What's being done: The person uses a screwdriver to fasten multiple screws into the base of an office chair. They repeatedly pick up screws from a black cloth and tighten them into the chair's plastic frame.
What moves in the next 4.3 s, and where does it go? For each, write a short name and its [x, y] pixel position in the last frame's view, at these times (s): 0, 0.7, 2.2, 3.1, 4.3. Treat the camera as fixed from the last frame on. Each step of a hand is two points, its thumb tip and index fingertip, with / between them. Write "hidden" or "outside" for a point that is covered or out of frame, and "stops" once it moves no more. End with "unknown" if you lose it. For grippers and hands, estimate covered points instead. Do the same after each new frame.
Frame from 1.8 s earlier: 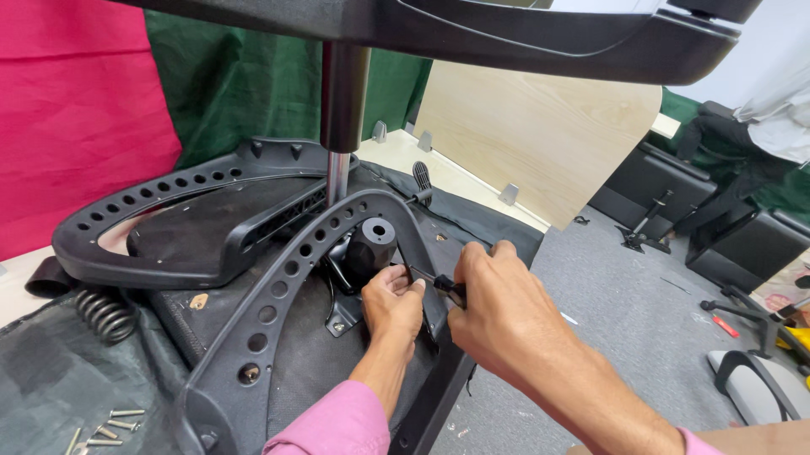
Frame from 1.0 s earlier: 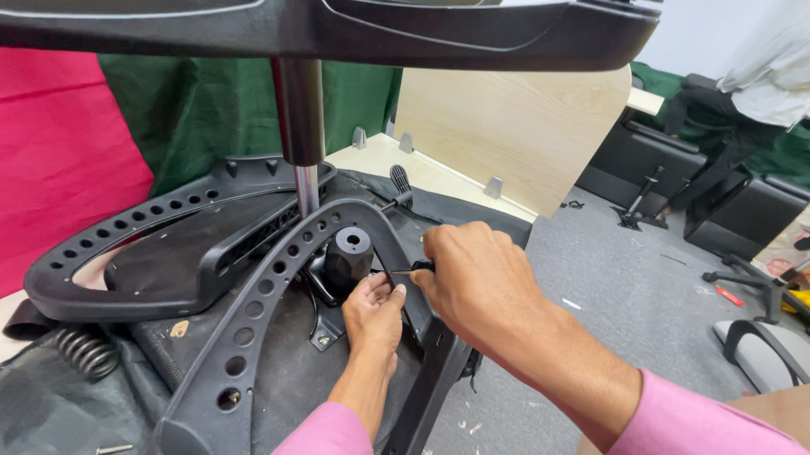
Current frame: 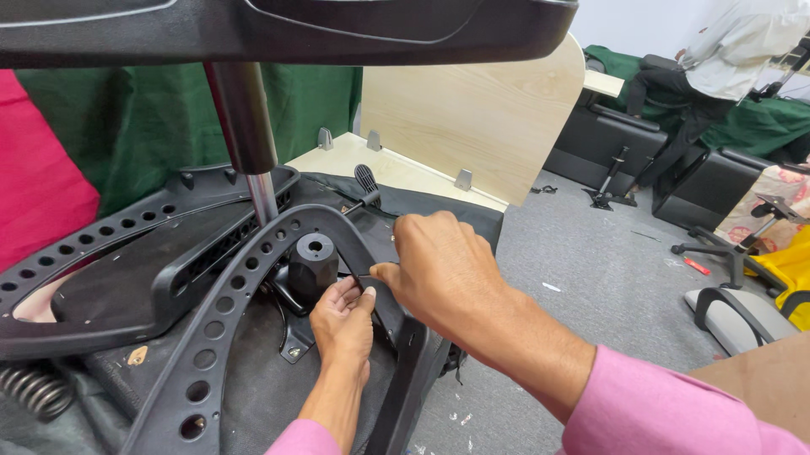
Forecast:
black-handled screwdriver: [377, 276] [381, 282] [381, 280] [370, 281] [399, 287]
left hand: [372, 289]/[361, 278] [374, 290]/[362, 275] [375, 289]/[370, 273] [371, 289]/[365, 275] [353, 278]/[356, 273]
right hand: [384, 274]/[417, 264] [400, 293]/[388, 269] [394, 285]/[408, 265] [394, 289]/[383, 265] [406, 295]/[416, 273]

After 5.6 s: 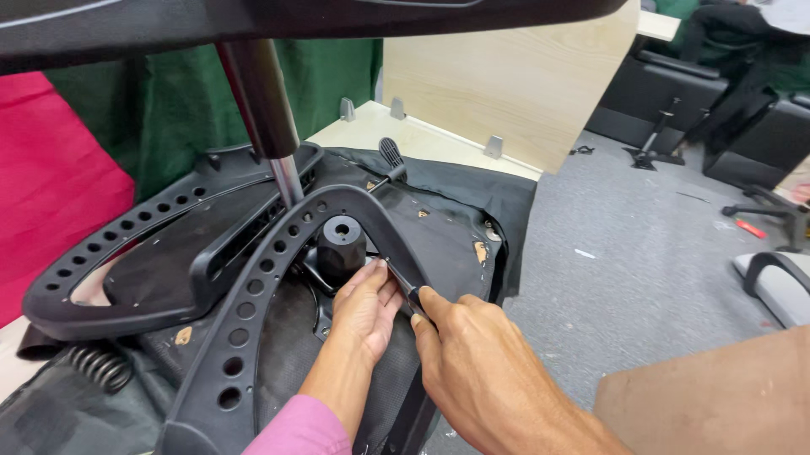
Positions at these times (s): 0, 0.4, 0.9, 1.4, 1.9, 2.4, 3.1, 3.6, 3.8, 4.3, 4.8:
black-handled screwdriver: [416, 300] [408, 307] [387, 307] [381, 290] [398, 274] [409, 291] [419, 268] [416, 281] [395, 281] [418, 274] [412, 262]
left hand: [382, 266]/[387, 256] [392, 266]/[396, 254] [389, 262]/[396, 253] [404, 270]/[403, 250] [409, 269]/[401, 252] [412, 270]/[404, 252] [407, 267]/[401, 250] [410, 268]/[402, 253] [412, 267]/[403, 251] [412, 268]/[404, 250] [410, 271]/[404, 260]
right hand: [421, 329]/[432, 306] [406, 332]/[418, 311] [377, 324]/[399, 311] [391, 326]/[404, 306] [390, 300]/[423, 270] [354, 282]/[395, 273] [443, 292]/[452, 269] [380, 270]/[397, 278] [404, 293]/[410, 277] [439, 298]/[456, 268] [409, 241]/[423, 251]

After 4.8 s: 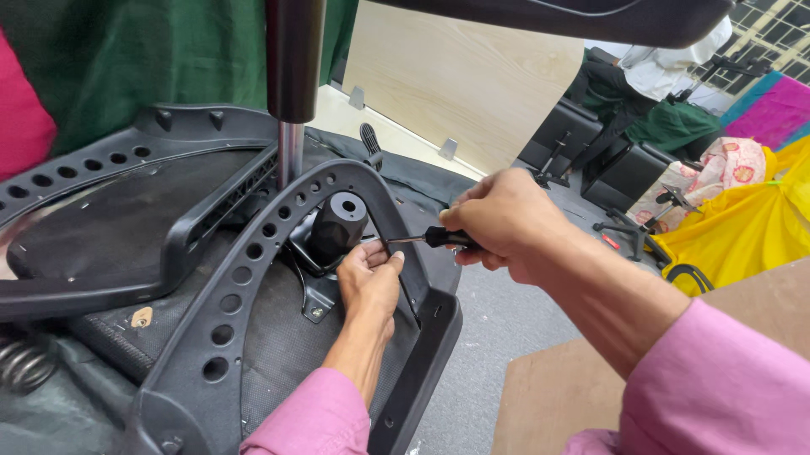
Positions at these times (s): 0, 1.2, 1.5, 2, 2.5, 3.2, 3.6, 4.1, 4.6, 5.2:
black-handled screwdriver: [438, 236] [440, 248] [423, 248] [452, 250] [415, 244] [414, 240] [429, 252] [450, 260] [443, 287] outside
left hand: [401, 254]/[393, 243] [399, 251]/[390, 236] [401, 252]/[394, 238] [402, 253]/[394, 239] [397, 252]/[389, 239] [399, 255]/[391, 241] [394, 256]/[387, 242] [390, 251]/[387, 245] [345, 255]/[344, 254] outside
right hand: [438, 217]/[447, 227] [435, 232]/[432, 232] [443, 262]/[450, 229] [444, 229]/[459, 234] [438, 256]/[442, 273] [427, 248]/[427, 240] [432, 243]/[435, 257] [469, 275]/[473, 261] [452, 289]/[454, 280] outside

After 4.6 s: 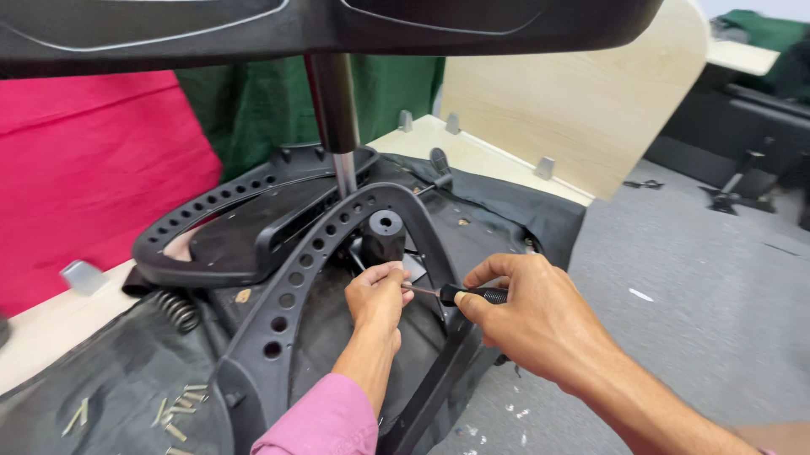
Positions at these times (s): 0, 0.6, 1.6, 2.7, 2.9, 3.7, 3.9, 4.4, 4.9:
black-handled screwdriver: [453, 294] [183, 453] outside outside outside [214, 411] [211, 415] [225, 411] [228, 409]
small dark screw: hidden hidden outside outside outside outside [127, 446] [160, 416] [170, 411]
left hand: [402, 265]/[404, 265] [106, 452]/[116, 441] outside outside outside [108, 425]/[140, 416] [114, 411]/[158, 410] [137, 427]/[149, 411] [148, 410]/[168, 401]
right hand: [455, 296]/[470, 290] outside/[208, 418] outside outside outside [221, 398]/[230, 408] [217, 403]/[228, 410] [232, 401]/[238, 404] [237, 399]/[242, 402]

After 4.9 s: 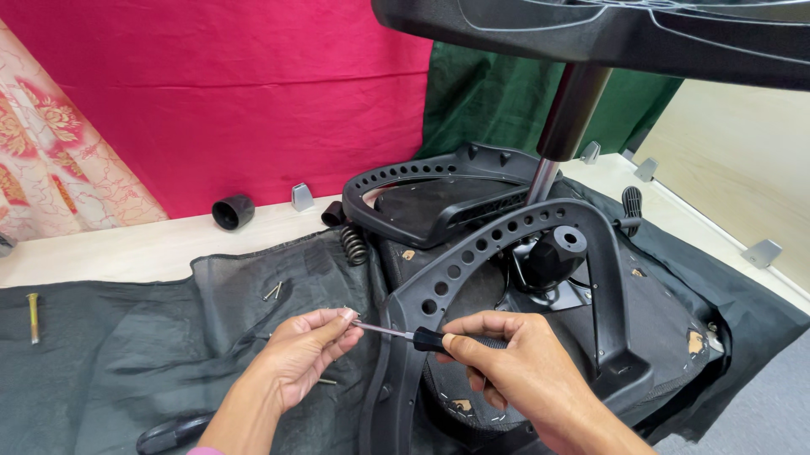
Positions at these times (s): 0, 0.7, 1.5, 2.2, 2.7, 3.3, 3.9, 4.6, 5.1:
black-handled screwdriver: [430, 340] [434, 323] [451, 312] [541, 310] [653, 280] [670, 262] [662, 260] [654, 255] [656, 255]
small dark screw: [356, 324] [356, 294] [374, 279] [454, 263] [586, 236] [608, 223] stops
left hand: [345, 315]/[354, 315] [345, 288]/[359, 290] [363, 273]/[383, 271] [432, 260]/[443, 257] [522, 231]/[513, 225] [576, 235]/[555, 239] [590, 241]/[570, 240] [589, 237]/[586, 228] [590, 239]/[574, 226]
right hand: [443, 335]/[437, 340] [450, 319]/[444, 325] [461, 323]/[460, 317] [562, 330]/[554, 312] [673, 294]/[671, 283] [685, 274]/[695, 270] [674, 273]/[687, 267] [669, 277]/[682, 270] [668, 267]/[683, 259]

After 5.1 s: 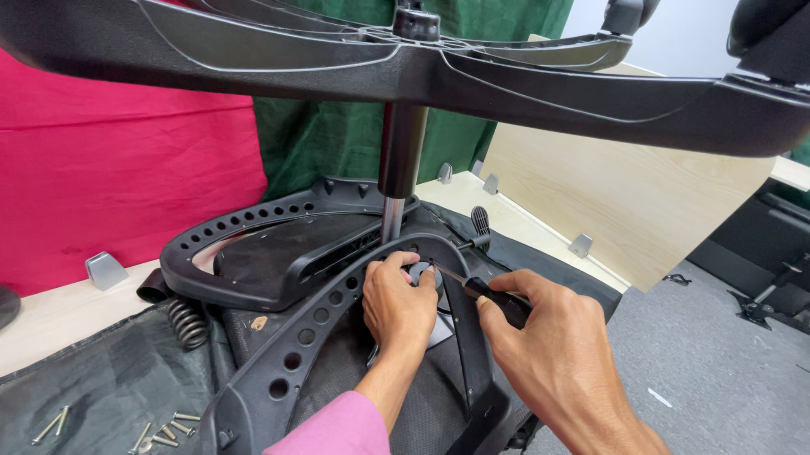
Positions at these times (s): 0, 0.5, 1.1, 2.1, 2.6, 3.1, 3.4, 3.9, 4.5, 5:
black-handled screwdriver: [478, 289] [475, 290] [475, 291] [496, 298] [495, 299] [501, 299] [502, 298] [500, 297] [505, 285] [493, 285]
left hand: [431, 272]/[415, 261] [430, 273]/[416, 263] [429, 274]/[419, 261] [424, 267]/[422, 257] [425, 269]/[424, 256] [427, 270]/[427, 246] [428, 270]/[427, 244] [428, 273]/[428, 248] [423, 266]/[422, 236] [422, 257]/[426, 229]
right hand: [487, 303]/[502, 288] [482, 308]/[493, 286] [481, 310]/[489, 287] [515, 322]/[522, 311] [515, 320]/[520, 313] [519, 314]/[527, 312] [523, 312]/[529, 309] [521, 311]/[528, 315] [527, 285]/[526, 300] [505, 288]/[515, 294]

